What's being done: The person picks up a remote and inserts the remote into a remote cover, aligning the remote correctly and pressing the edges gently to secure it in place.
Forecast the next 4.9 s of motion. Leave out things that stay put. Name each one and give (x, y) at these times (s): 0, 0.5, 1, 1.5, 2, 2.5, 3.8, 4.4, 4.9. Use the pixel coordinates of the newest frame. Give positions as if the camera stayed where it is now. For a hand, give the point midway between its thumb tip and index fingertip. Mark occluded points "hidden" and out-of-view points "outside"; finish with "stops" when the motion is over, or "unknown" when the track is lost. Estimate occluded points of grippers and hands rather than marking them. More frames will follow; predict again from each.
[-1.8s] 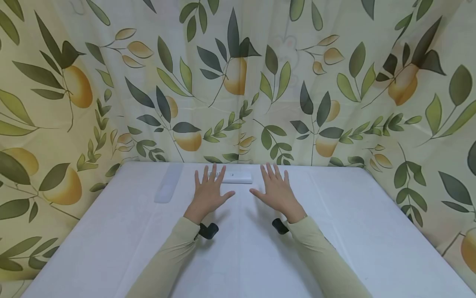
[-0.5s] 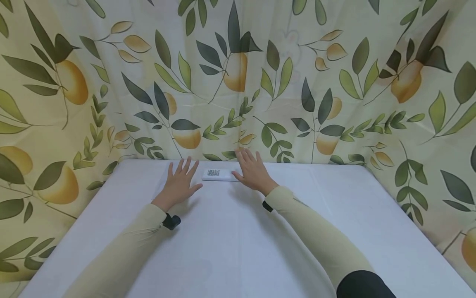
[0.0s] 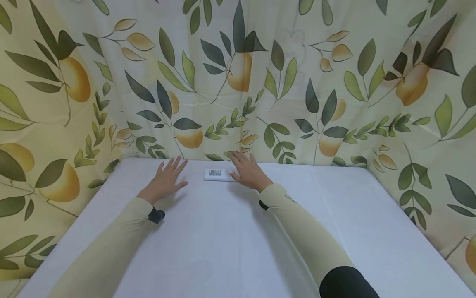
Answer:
white remote control: (227, 175) (227, 175) (227, 174) (227, 175) (230, 176) (229, 176) (238, 171) (231, 181) (228, 189)
translucent remote cover: (169, 179) (170, 176) (170, 174) (174, 176) (181, 188) (180, 189) (195, 197) (202, 194) (201, 192)
left hand: (196, 171) (188, 176) (187, 180) (188, 182) (191, 185) (191, 180) (202, 194) (207, 190) (208, 191)
right hand: (239, 164) (238, 171) (241, 174) (242, 178) (245, 180) (243, 180) (253, 172) (247, 181) (246, 187)

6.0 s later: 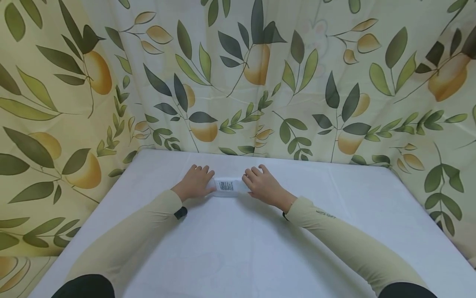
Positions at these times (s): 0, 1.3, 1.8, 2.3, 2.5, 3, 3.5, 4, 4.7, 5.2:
white remote control: (239, 186) (243, 191) (242, 193) (243, 190) (242, 190) (239, 189) (242, 186) (245, 183) (252, 177) (252, 178)
translucent remote cover: (216, 186) (219, 188) (218, 187) (219, 186) (218, 186) (219, 185) (216, 180) (216, 176) (220, 175) (222, 177)
left hand: (222, 182) (228, 178) (227, 177) (229, 179) (229, 178) (231, 179) (229, 182) (236, 180) (238, 168) (242, 167)
right hand: (255, 185) (258, 193) (257, 194) (259, 192) (258, 191) (254, 191) (258, 189) (260, 187) (268, 178) (266, 179)

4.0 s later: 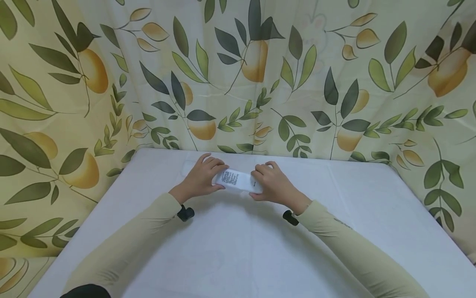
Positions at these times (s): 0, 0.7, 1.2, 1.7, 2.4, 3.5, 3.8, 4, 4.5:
white remote control: (244, 181) (251, 175) (251, 176) (252, 175) (253, 176) (255, 149) (255, 149) (255, 149) (257, 156)
translucent remote cover: (215, 175) (219, 173) (221, 176) (220, 173) (222, 173) (227, 132) (227, 133) (227, 133) (226, 144)
left hand: (235, 178) (237, 166) (241, 165) (244, 162) (245, 162) (246, 154) (251, 155) (251, 156) (246, 149)
right hand: (259, 185) (267, 176) (265, 177) (266, 174) (267, 175) (271, 155) (271, 154) (270, 154) (273, 158)

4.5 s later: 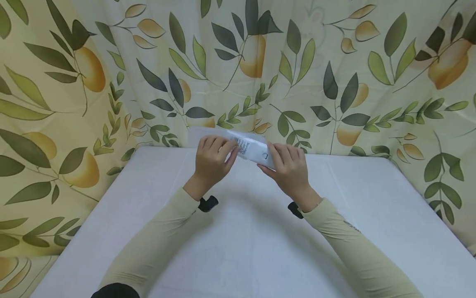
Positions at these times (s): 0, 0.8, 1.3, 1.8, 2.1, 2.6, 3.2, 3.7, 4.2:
white remote control: (257, 152) (257, 166) (266, 144) (257, 148) (257, 150) (256, 161) (258, 170) stops
translucent remote cover: (225, 141) (225, 160) (236, 128) (232, 133) (232, 135) (231, 155) (229, 167) (231, 171) (232, 170)
left hand: (245, 145) (254, 152) (250, 151) (250, 154) (254, 158) (251, 152) (257, 158) stops
right hand: (272, 154) (270, 166) (281, 148) (275, 155) (274, 156) (274, 163) (272, 170) (280, 169) (281, 170)

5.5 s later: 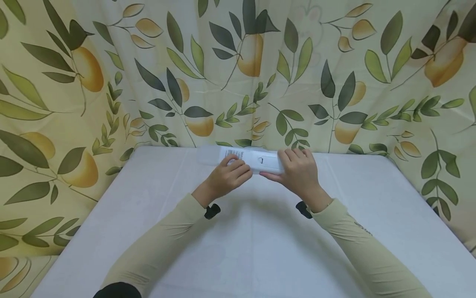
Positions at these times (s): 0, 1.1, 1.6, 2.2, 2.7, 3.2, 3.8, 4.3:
white remote control: (257, 161) (257, 172) (264, 156) (264, 160) (263, 165) (265, 170) (263, 152) (259, 143)
translucent remote cover: (236, 158) (241, 170) (246, 154) (249, 157) (250, 162) (251, 168) (251, 145) (248, 132)
left hand: (258, 171) (264, 159) (256, 150) (253, 152) (254, 160) (258, 170) (252, 147) (260, 154)
right hand: (281, 165) (279, 171) (287, 160) (288, 163) (283, 164) (289, 169) (290, 165) (283, 155)

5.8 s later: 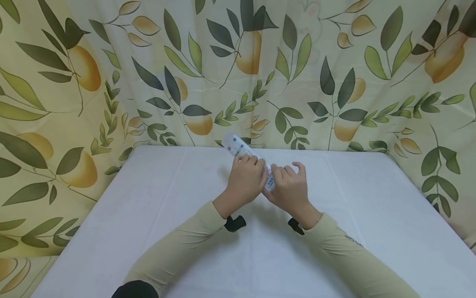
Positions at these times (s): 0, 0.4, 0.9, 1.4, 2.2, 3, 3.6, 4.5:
left hand: (274, 168) (279, 171) (263, 173) (261, 168) (265, 175) (281, 170) (284, 175) (273, 167)
right hand: (276, 175) (276, 172) (278, 169) (278, 170) (279, 168) (276, 168) (279, 170) (286, 172)

